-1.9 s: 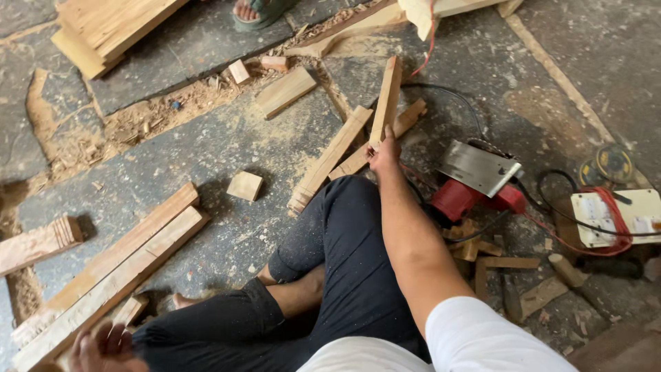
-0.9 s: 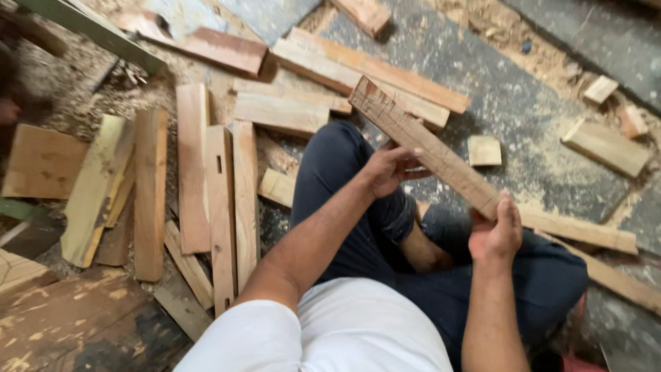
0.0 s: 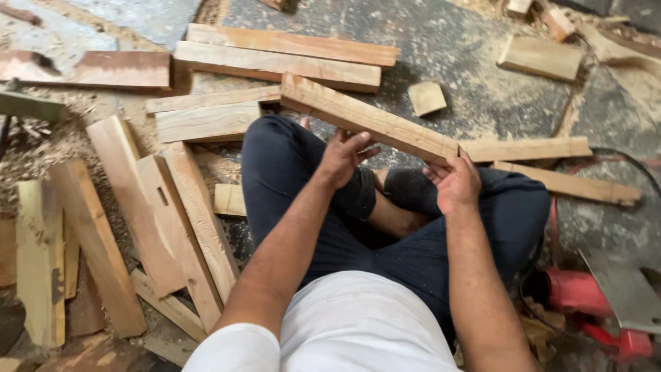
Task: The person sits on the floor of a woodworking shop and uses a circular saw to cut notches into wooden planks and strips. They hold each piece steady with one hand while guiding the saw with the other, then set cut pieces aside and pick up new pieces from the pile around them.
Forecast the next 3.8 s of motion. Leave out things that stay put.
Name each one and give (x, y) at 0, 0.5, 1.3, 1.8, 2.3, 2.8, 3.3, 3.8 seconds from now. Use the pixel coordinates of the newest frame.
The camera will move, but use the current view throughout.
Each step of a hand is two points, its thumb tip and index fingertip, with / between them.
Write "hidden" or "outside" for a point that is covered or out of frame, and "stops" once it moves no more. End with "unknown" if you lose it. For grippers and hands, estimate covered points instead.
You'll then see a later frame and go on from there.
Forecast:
tan wooden strip with pencil marks: (369, 120) (378, 122) (234, 82) (209, 89) stops
pale wooden strip with brown bark edge: (522, 150) (522, 150) (522, 150) (514, 157) (568, 115) (431, 138) (374, 114) (380, 73)
left hand: (361, 133)/(361, 124) (371, 116)/(359, 112) (192, 86)/(204, 89) (199, 140)/(199, 132) (376, 167)/(380, 160) (373, 146)/(373, 116) (319, 100)/(330, 102) (351, 72)/(346, 74)
right hand: (454, 157)/(452, 139) (473, 140)/(449, 149) (447, 155)/(452, 136) (471, 172)/(466, 155) (533, 132)/(571, 111) (496, 172)/(521, 141) (455, 150)/(448, 142) (460, 91)/(449, 92)

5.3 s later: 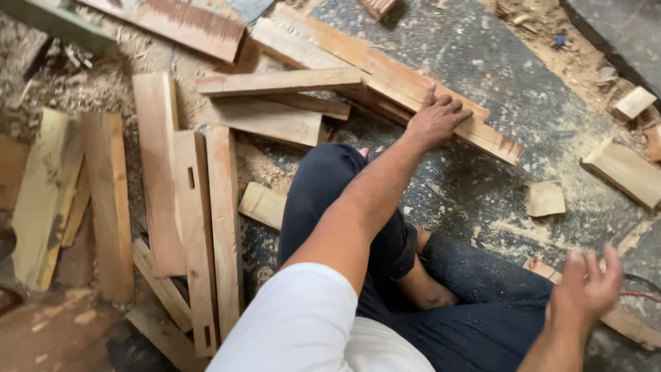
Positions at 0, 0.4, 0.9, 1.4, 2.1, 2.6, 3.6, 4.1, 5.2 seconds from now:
pale wooden strip with brown bark edge: (439, 116) (429, 108) (416, 101) (414, 99) (418, 98) (414, 102) stops
red circular saw: outside outside outside outside outside (606, 227) (531, 194) (531, 184) (588, 214)
left hand: (450, 127)/(470, 110) (432, 126)/(450, 103) (421, 123)/(435, 95) (433, 135)/(443, 95) (448, 147)/(450, 107) (444, 152)/(446, 112) (456, 153)/(450, 111) (464, 113)/(448, 114) (460, 133)/(442, 126)
right hand: (570, 256)/(608, 248) outside outside outside outside (613, 261)/(630, 233) (533, 222)/(545, 211) (534, 214)/(547, 202) (600, 256)/(619, 234)

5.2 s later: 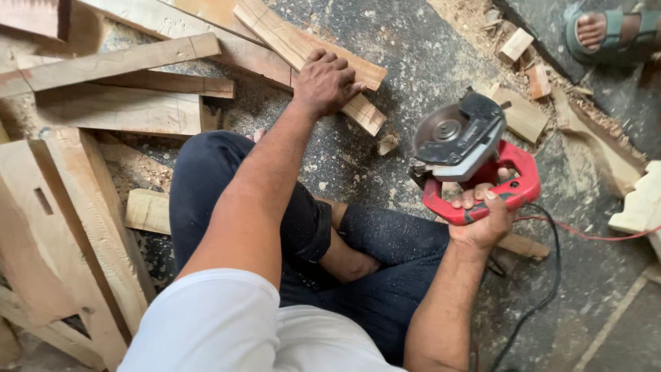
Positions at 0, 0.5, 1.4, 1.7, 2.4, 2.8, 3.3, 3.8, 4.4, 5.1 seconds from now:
pale wooden strip with brown bark edge: (308, 65) (288, 54) (140, 119) stops
reddish-brown wooden strip: (511, 243) (511, 243) (505, 244) (501, 228) (347, 78) (345, 97) (323, 73) (322, 70) (323, 69) (318, 66)
red circular saw: (475, 160) (503, 184) (591, 358) (566, 325) (549, 250) (499, 201) (442, 176) (443, 162) (443, 151) (439, 142)
left hand: (363, 91)/(346, 85) (299, 85)/(332, 70) (428, 229)/(451, 200) (419, 202)/(426, 179) (253, 23)/(282, 16) (329, 123)/(347, 86) (340, 99)/(359, 71) (356, 116)/(371, 74) (358, 119)/(367, 76) (356, 117)/(361, 75)
right hand: (490, 195)/(504, 172) (521, 217)/(519, 215) outside (557, 359)/(569, 358) (548, 295)/(567, 287) (490, 247)/(515, 226) (457, 201)/(464, 176) (499, 152)/(472, 157) (497, 139)/(473, 147) (485, 127)/(464, 136)

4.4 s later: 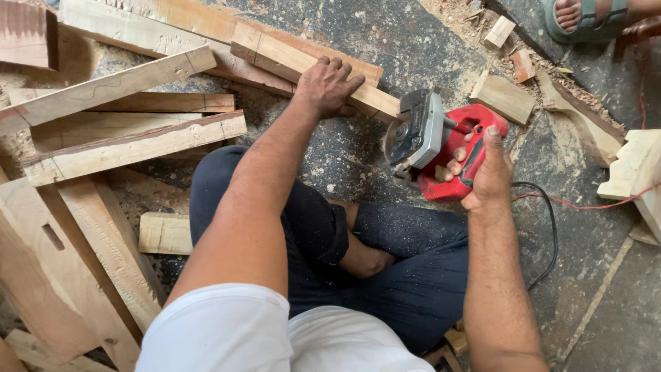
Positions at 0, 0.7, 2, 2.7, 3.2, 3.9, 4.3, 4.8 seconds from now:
reddish-brown wooden strip: (318, 73) (314, 71) (312, 75) (325, 90) (324, 95) (304, 99) (315, 98) (328, 88)
red circular saw: (442, 143) (438, 134) (439, 109) (544, 221) (494, 283) (525, 302) stops
small pale wood offcut: (387, 144) (387, 144) (387, 144) (387, 144) (387, 144) (387, 144) (393, 143) (450, 161)
left hand: (354, 118)/(360, 75) (353, 117)/(353, 75) (348, 120)/(353, 78) (308, 113)/(321, 76) (278, 86)/(298, 58) (273, 85)/(281, 58) (308, 93)/(326, 64) (323, 104)/(347, 73)
right hand: (497, 128)/(472, 137) (484, 117)/(463, 127) (476, 89)/(458, 96) (545, 257)/(552, 247) (500, 308)/(499, 303) (486, 338)/(487, 337) (358, 169)/(363, 149) (440, 140)/(443, 135)

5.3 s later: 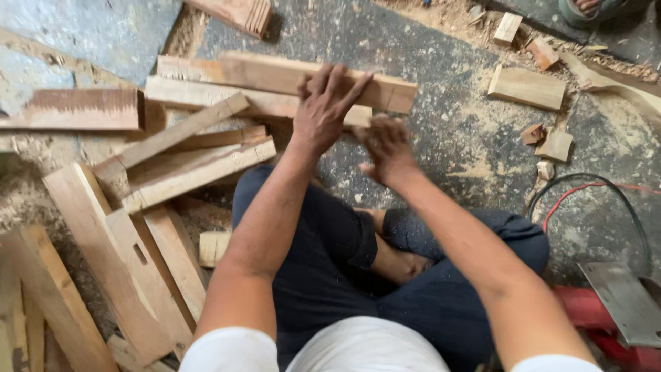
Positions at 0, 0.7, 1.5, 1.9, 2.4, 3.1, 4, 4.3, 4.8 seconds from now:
tan wooden strip with pencil marks: (174, 134) (174, 134) (174, 134) (174, 134) (179, 152) (129, 160) (132, 289) (133, 295) (133, 295)
pale wooden strip with brown bark edge: (199, 175) (199, 175) (199, 175) (199, 175) (194, 171) (140, 161) (163, 294) (212, 260) (212, 260)
reddish-brown wooden strip: (320, 84) (307, 88) (224, 96) (142, 162) (149, 153) (87, 172) (112, 335) (103, 336) (103, 336)
long pale wooden beam: (258, 103) (293, 124) (321, 116) stops
long orange-tinted wooden beam: (258, 72) (323, 97) (333, 92) stops
left hand: (339, 112)/(367, 78) (329, 123)/(361, 95) (277, 98)/(295, 69) (222, 179)/(210, 109) (206, 156)/(221, 111) (149, 164)/(93, 125) (184, 299)/(164, 258) (162, 246)/(125, 220) (203, 164)/(199, 120)
right hand: (363, 166)/(359, 126) (370, 134)/(366, 98) (415, 169)/(420, 148) (415, 170)/(419, 148) (407, 180)/(413, 154) (412, 173)/(418, 150) (408, 171)/(414, 142) (414, 170)/(423, 138) (414, 179)/(422, 148)

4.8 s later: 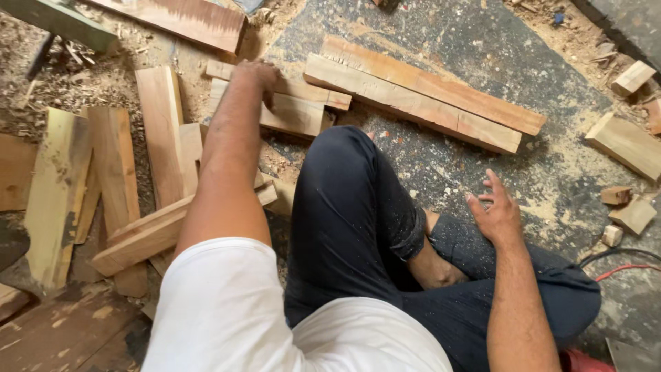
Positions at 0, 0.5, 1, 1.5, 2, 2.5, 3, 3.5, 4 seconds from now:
narrow pale wooden strip with reddish end: (281, 86) (280, 87) (281, 91) (280, 88) (272, 78) (213, 145) (224, 156) stops
short wide pale plank: (271, 111) (271, 111) (271, 111) (271, 111) (271, 111) (271, 111) (271, 111) (266, 106) (374, 65)
left hand: (275, 111)/(285, 68) (274, 112)/(278, 76) (274, 118)/(271, 79) (286, 93)/(279, 65) (269, 88)/(277, 68) (198, 153)/(200, 136) (259, 129)/(266, 94) (261, 102)/(278, 87) (355, 87)/(377, 44)
right hand: (472, 198)/(492, 171) (465, 203)/(484, 174) (462, 207)/(479, 180) (462, 210)/(477, 182) (467, 205)/(482, 176) (465, 192)/(480, 164) (465, 189)/(484, 162) (447, 195)/(468, 166) (439, 201)/(449, 174)

